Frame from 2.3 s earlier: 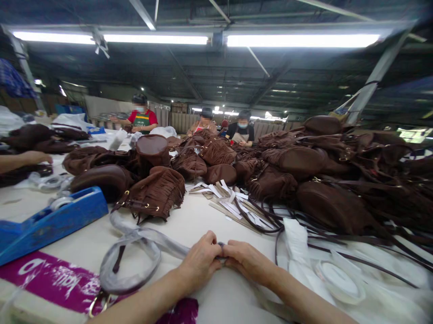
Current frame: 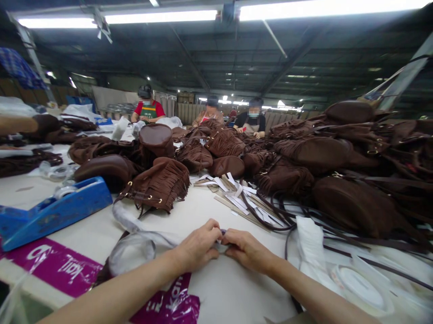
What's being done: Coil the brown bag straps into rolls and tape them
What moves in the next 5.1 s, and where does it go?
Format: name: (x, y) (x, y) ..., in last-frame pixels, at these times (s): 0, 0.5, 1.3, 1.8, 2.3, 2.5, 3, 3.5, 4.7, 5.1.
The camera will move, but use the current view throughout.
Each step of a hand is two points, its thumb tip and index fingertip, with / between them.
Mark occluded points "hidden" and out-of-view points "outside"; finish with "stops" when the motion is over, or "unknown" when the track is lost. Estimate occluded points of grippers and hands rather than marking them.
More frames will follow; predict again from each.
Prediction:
plastic-wrapped long bag strap: (143, 243) (147, 245) (154, 238) (158, 244) (159, 266) (161, 263) (156, 271) (149, 267) (176, 259) (240, 251)
left hand: (215, 251)/(221, 243) (220, 252)/(226, 248) (215, 245)/(225, 244) (220, 244)/(227, 241) (227, 246)/(231, 243) (228, 251)/(231, 246) (230, 260)/(244, 239) (216, 259)/(239, 251) (233, 257)/(239, 252) (230, 253)/(231, 255)
right hand: (230, 251)/(223, 252) (231, 250)/(228, 252) (231, 249)/(224, 249) (232, 250)/(224, 248) (236, 254)/(230, 253) (238, 255)/(231, 259) (238, 259)/(236, 259) (243, 259)/(247, 257) (254, 260)/(247, 257) (254, 255)/(248, 267)

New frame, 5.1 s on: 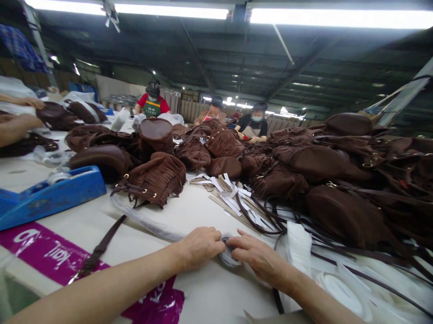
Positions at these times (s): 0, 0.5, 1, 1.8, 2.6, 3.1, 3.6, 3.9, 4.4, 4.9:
brown fringed bucket bag: (156, 179) (156, 179) (156, 179) (153, 182) (155, 184) (157, 186) (158, 189) (160, 192) stops
plastic-wrapped long bag strap: (229, 251) (221, 253) (212, 244) (201, 231) (206, 230) (210, 229) (208, 230) (204, 224) (207, 230) (206, 228)
left hand: (218, 252)/(219, 254) (214, 263)/(213, 258) (205, 258)/(204, 252) (200, 248)/(200, 246) (197, 244)/(201, 241) (202, 240)/(204, 234) (198, 242)/(201, 237) (199, 240)/(203, 237) (193, 233)/(197, 232) (201, 238)/(198, 232)
right hand: (242, 256)/(235, 267) (231, 262)/(229, 270) (220, 254)/(217, 261) (208, 246)/(205, 246) (212, 241)/(210, 245) (219, 237)/(219, 242) (216, 240)/(215, 244) (207, 240)/(208, 238) (214, 245)/(212, 242) (217, 235)/(209, 237)

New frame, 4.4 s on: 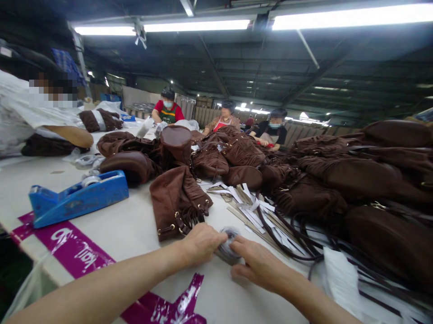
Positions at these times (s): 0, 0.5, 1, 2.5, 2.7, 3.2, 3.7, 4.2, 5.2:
brown fringed bucket bag: (179, 202) (177, 201) (172, 194) (170, 199) stops
plastic-wrapped long bag strap: (229, 246) (227, 243) (218, 203) (210, 235) (220, 215) (218, 202) (215, 205) (212, 201) (212, 199)
bunch of beige and white paper strips: hidden hidden hidden hidden hidden hidden (247, 204) (246, 205) (239, 193)
left hand: (213, 247)/(218, 247) (222, 254)/(219, 246) (218, 214)/(218, 216) (217, 240)/(221, 243) (221, 215)/(223, 214) (221, 204)/(220, 203) (218, 205)/(220, 207) (214, 201)/(219, 204) (213, 198)/(218, 202)
right hand: (237, 264)/(235, 261) (240, 253)/(231, 254) (241, 213)/(239, 219) (215, 225)/(212, 218) (250, 225)/(244, 205) (339, 284)/(328, 287) (241, 213)/(244, 211) (248, 212)/(251, 212) (239, 196)/(242, 196)

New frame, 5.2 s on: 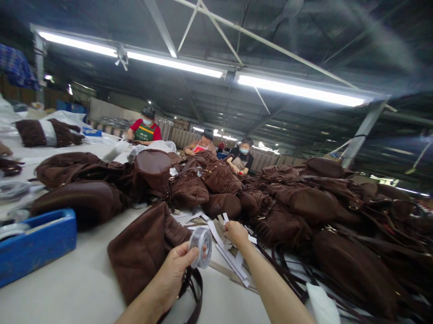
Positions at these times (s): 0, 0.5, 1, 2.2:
plastic-wrapped long bag strap: (200, 248) (201, 252) (204, 260) (211, 275)
bunch of beige and white paper strips: (223, 227) (230, 236) (233, 267) (227, 303)
left hand: (204, 248)/(207, 249) (204, 253)/(207, 253) (207, 261)/(204, 257) (212, 291)/(218, 279)
right hand: (223, 231)/(226, 230) (233, 247)/(238, 249) (230, 281)/(234, 282) (221, 283)/(216, 273)

